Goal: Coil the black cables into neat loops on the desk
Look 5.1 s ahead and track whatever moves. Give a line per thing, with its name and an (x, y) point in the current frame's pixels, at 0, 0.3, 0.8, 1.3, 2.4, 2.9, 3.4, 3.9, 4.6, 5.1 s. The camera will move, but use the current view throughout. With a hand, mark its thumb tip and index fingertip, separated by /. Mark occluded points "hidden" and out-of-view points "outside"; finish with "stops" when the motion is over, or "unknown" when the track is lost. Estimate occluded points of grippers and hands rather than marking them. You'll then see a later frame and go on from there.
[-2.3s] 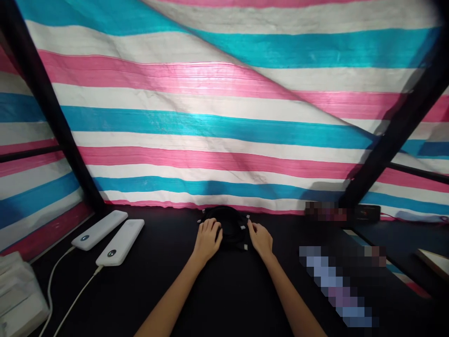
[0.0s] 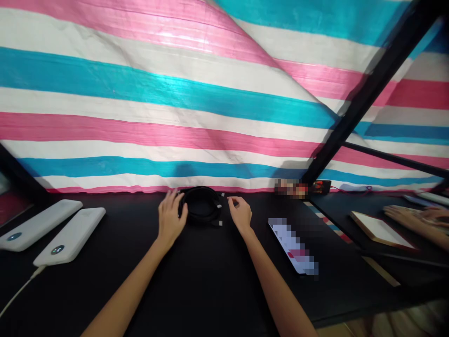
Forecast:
left hand: (182, 206)/(183, 195) (152, 206)/(157, 203) (160, 202)/(160, 203) (171, 204)/(169, 205) (170, 202)/(169, 199) (172, 204)/(167, 208) (156, 204)/(162, 203) (169, 206)/(167, 206) (171, 207)/(168, 211) (179, 210)/(175, 215)
right hand: (231, 199)/(228, 199) (235, 203)/(234, 198) (230, 195)/(228, 196) (231, 194)/(230, 195) (228, 196)/(228, 199) (220, 202)/(221, 207) (224, 202)/(222, 201) (228, 199)/(226, 200) (219, 221)/(221, 219) (218, 228)/(219, 222)

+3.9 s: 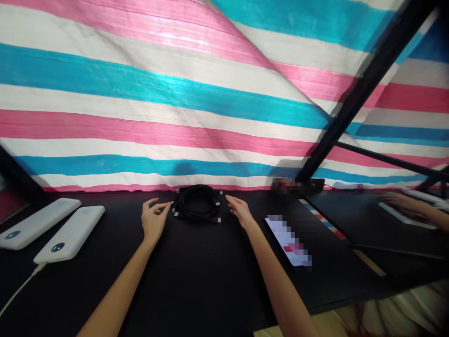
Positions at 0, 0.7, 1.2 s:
left hand: (169, 204)/(167, 204) (171, 205)/(168, 208) (179, 207)/(175, 213)
right hand: (226, 196)/(225, 197) (218, 218)/(220, 216) (217, 224)/(218, 218)

